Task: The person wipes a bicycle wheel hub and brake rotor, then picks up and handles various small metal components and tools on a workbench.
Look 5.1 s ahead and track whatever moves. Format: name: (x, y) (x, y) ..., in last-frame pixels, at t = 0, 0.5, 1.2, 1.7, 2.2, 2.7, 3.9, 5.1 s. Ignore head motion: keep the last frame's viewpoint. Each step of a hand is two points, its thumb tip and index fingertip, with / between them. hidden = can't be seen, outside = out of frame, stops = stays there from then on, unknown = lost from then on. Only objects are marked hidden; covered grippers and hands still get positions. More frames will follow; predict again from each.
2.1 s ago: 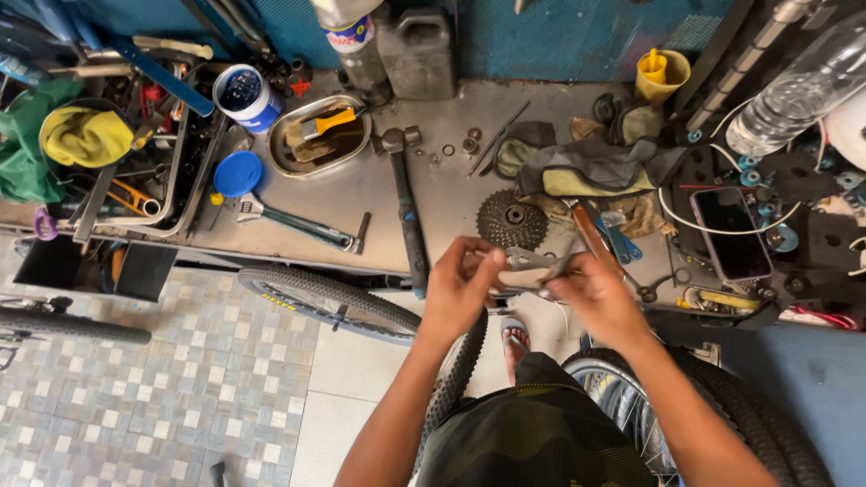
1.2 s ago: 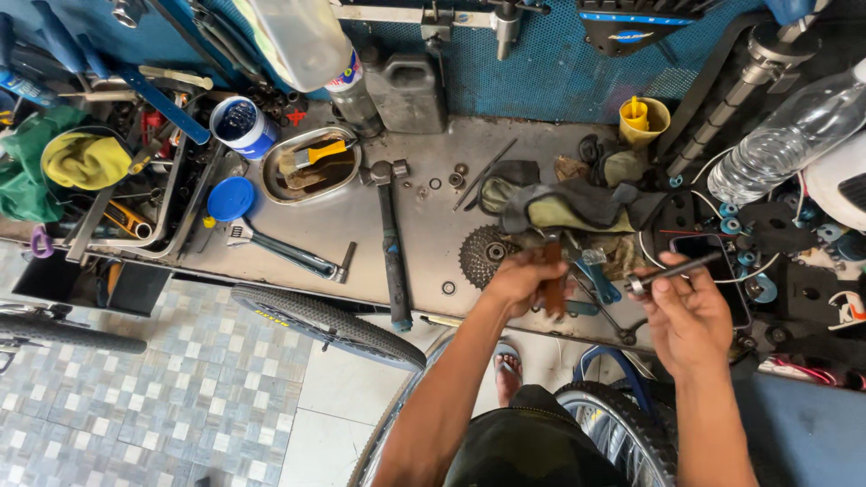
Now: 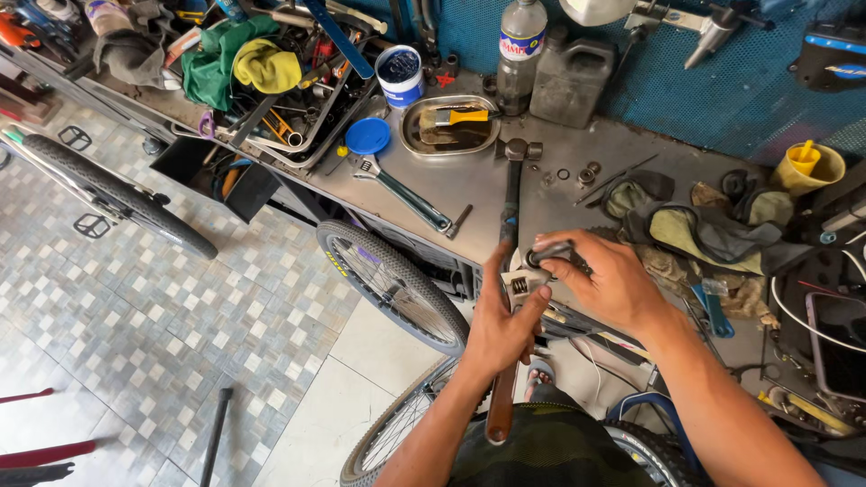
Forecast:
black hub axle with bearing: (548, 253) (512, 269) (502, 276) (488, 283) (485, 280) (506, 277) (505, 273) (506, 282)
brown-handled adjustable wrench: (509, 354) (505, 380) (494, 376) (471, 380) (477, 366) (491, 368) (489, 370) (481, 377)
black-handled hammer: (511, 203) (511, 203) (511, 203) (509, 205) (559, 224) (620, 236) (697, 234) (563, 258)
left hand: (543, 294)/(517, 262) (526, 304)/(500, 253) (506, 296)/(507, 274) (488, 300)/(494, 281) (491, 287)/(502, 275) (505, 289)/(508, 273) (501, 287)/(507, 272) (504, 295)/(502, 277)
right hand: (545, 268)/(543, 242) (515, 284)/(507, 265) (516, 272)/(506, 250) (498, 210)/(534, 176) (541, 221)/(544, 204) (609, 282)/(621, 235) (609, 307)/(605, 246) (562, 301)/(563, 254)

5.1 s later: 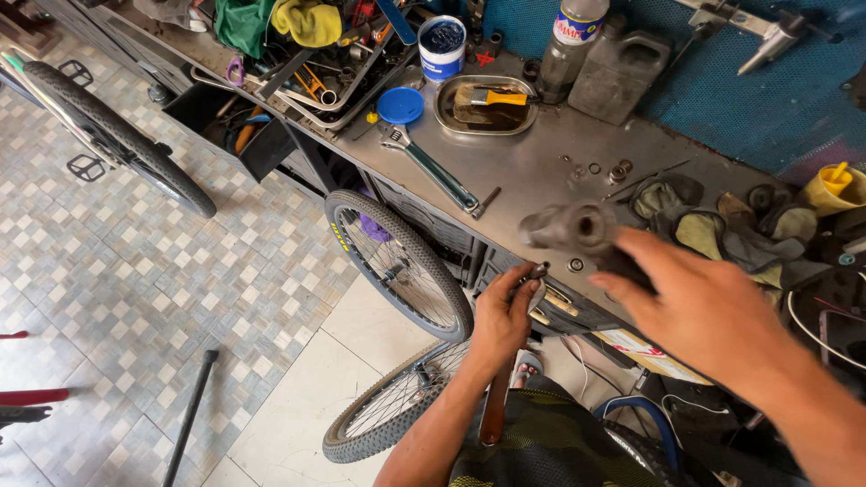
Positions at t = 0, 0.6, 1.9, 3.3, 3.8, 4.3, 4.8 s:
black hub axle with bearing: (539, 272) (543, 272) (511, 239) (506, 246) (517, 236) stops
brown-handled adjustable wrench: (506, 363) (512, 361) (490, 328) (494, 340) (499, 330) (492, 324) (491, 328)
black-handled hammer: (616, 250) (650, 280) (765, 204) (592, 246) (590, 233) (574, 225) (586, 219)
left hand: (535, 284)/(535, 267) (537, 282)/(541, 266) (510, 251)/(512, 240) (503, 243)/(502, 231) (508, 242)/(508, 231) (504, 247)/(506, 236) (508, 250)/(509, 238)
right hand: (608, 294)/(612, 247) (652, 341)/(660, 292) (685, 242)/(712, 218) (594, 264)/(597, 214) (592, 265)/(593, 216) (589, 257)/(597, 216) (609, 253)/(624, 227)

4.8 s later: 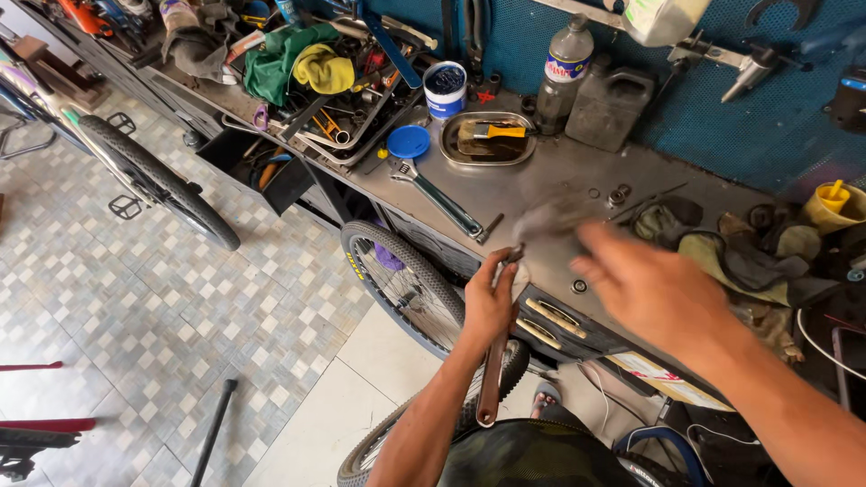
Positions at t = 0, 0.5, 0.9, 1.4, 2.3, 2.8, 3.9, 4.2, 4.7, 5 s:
black hub axle with bearing: (516, 254) (524, 255) (549, 262) (605, 216) (662, 260) (566, 269) (591, 318) (605, 334) (608, 341) (613, 347)
brown-handled adjustable wrench: (497, 346) (490, 358) (494, 365) (490, 350) (509, 213) (522, 242) stops
black-handled hammer: (575, 233) (628, 255) (604, 251) (659, 258) (721, 305) (682, 322) (799, 319) (799, 319) (837, 282) outside
flat cone wrench with dark teal handle: hidden hidden hidden hidden hidden hidden (758, 282) (735, 280) (721, 300) (721, 300)
left hand: (509, 268)/(511, 257) (542, 289)/(538, 261) (556, 301)/(547, 254) (505, 282)/(495, 259) (565, 216)/(567, 178) (577, 281)/(581, 276) (609, 328)/(599, 306) (623, 344)/(614, 321) (623, 353)/(618, 329) (630, 360)/(625, 337)
right hand: (599, 265)/(614, 241) (574, 245)/(579, 221) (556, 237)/(559, 228) (647, 201)/(646, 201) (697, 256)/(685, 264) (645, 282)/(636, 282) (740, 317)/(757, 306) (729, 310)/(746, 293) (795, 377)/(833, 355) (818, 361)/(862, 336)

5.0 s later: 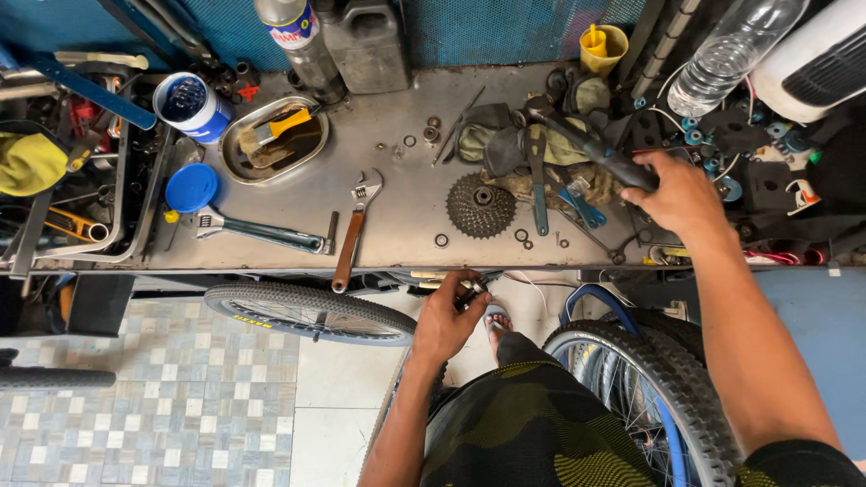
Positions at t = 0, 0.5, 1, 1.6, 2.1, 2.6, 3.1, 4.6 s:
black hub axle with bearing: (470, 294) (461, 293) (431, 310) (415, 316) (425, 311) (434, 308) (439, 302) (421, 281)
black-handled hammer: (598, 149) (579, 163) (611, 203) stops
gray and yellow-green rag: (558, 143) (558, 143) (547, 144) (550, 136) (566, 116) (556, 126) stops
stained beige rag: (568, 183) (568, 183) (561, 179) (553, 174) (575, 150) (566, 155) (552, 168) (560, 166)
left hand: (487, 297)/(475, 276) (479, 297)/(465, 275) (447, 311)/(433, 291) (432, 315)/(418, 296) (441, 311)/(427, 292) (450, 310)/(437, 289) (453, 308)/(439, 288) (417, 294)/(409, 276)
right hand: (623, 197)/(641, 158) (604, 210)/(624, 186) (521, 196)/(494, 158) (540, 163)/(535, 137) (594, 115)/(587, 100) (587, 121)/(573, 108) (553, 172)/(558, 137) (455, 282)/(441, 261)

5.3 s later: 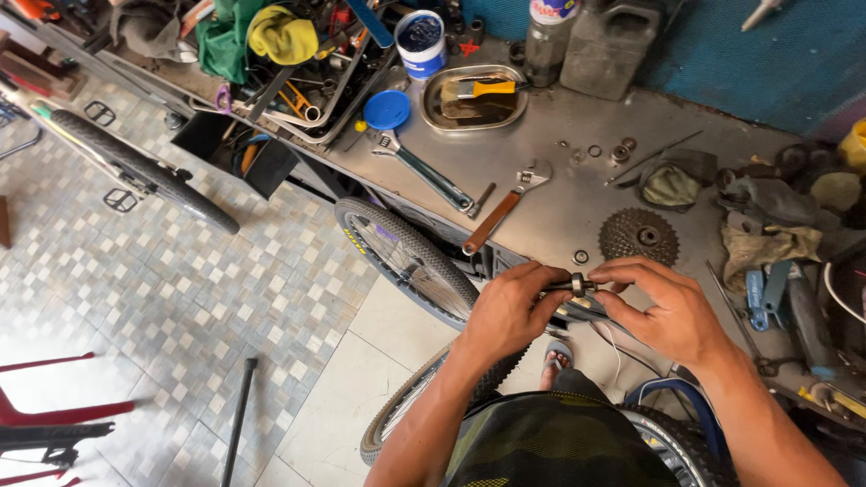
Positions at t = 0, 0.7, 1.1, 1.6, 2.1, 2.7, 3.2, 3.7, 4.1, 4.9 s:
black hub axle with bearing: (571, 284) (565, 289) (563, 294) (565, 300) (551, 296) (548, 295) (552, 299) (551, 301) (555, 304) (568, 310)
stained beige rag: (765, 248) (765, 248) (765, 248) (765, 248) (765, 248) (765, 248) (765, 248) (765, 248) (765, 248) (826, 241)
small dark spacer ring: hidden hidden hidden hidden (607, 288) (605, 289) (610, 286) (604, 274) (617, 262) (617, 262)
left hand: (567, 294)/(566, 277) (561, 299)/(558, 284) (560, 304)/(560, 287) (565, 307)/(562, 293) (548, 285)/(565, 289) (542, 280)/(563, 286) (549, 284)/(567, 288) (549, 287)/(566, 293) (554, 292)/(568, 297) (567, 299)/(580, 305)
right hand: (598, 301)/(597, 275) (588, 297)/(589, 284) (585, 302)/(585, 290) (589, 314)/(582, 294) (600, 302)/(598, 278) (602, 304)/(600, 279) (605, 304)/(609, 269) (600, 276)/(600, 269) (619, 280)/(621, 274) (850, 239)/outside

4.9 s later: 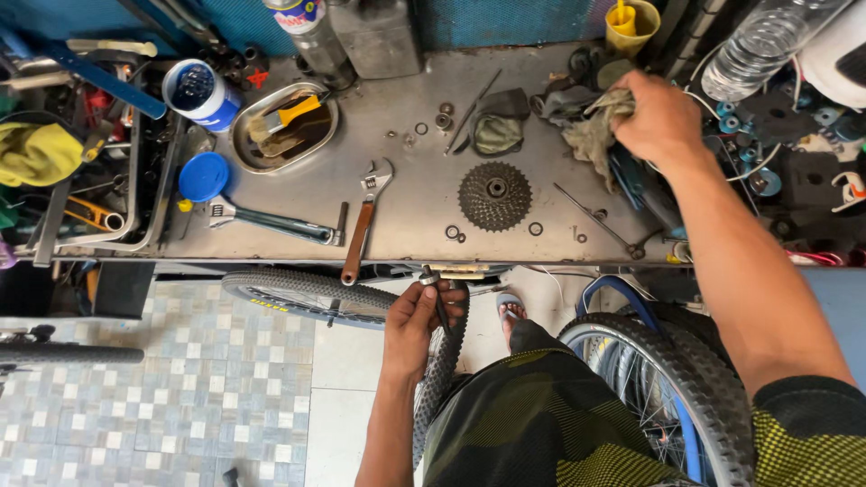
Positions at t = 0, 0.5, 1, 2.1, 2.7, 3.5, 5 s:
black hub axle with bearing: (437, 298) (428, 298) (438, 289) (427, 292) (407, 303) (400, 309) (376, 341)
black-handled hammer: (652, 192) (652, 192) (642, 183) (451, 142) (485, 86) (469, 76) (469, 76)
stained beige rag: (598, 133) (570, 134) (565, 164) stops
small olive and dark gray cloth: (498, 126) (498, 126) (498, 126) (498, 126) (498, 126) (462, 126) (539, 49)
left hand: (430, 289)/(446, 287) (423, 290)/(438, 288) (433, 281)/(448, 281) (421, 281)/(437, 278) (397, 296)/(413, 291) (390, 300)/(405, 296) (367, 332)/(384, 323)
right hand: (615, 121)/(617, 94) (596, 117)/(593, 100) (616, 198)/(641, 175) (473, 204)/(482, 192) (539, 109)/(526, 75) (464, 152)/(452, 103) (459, 144)/(461, 130)

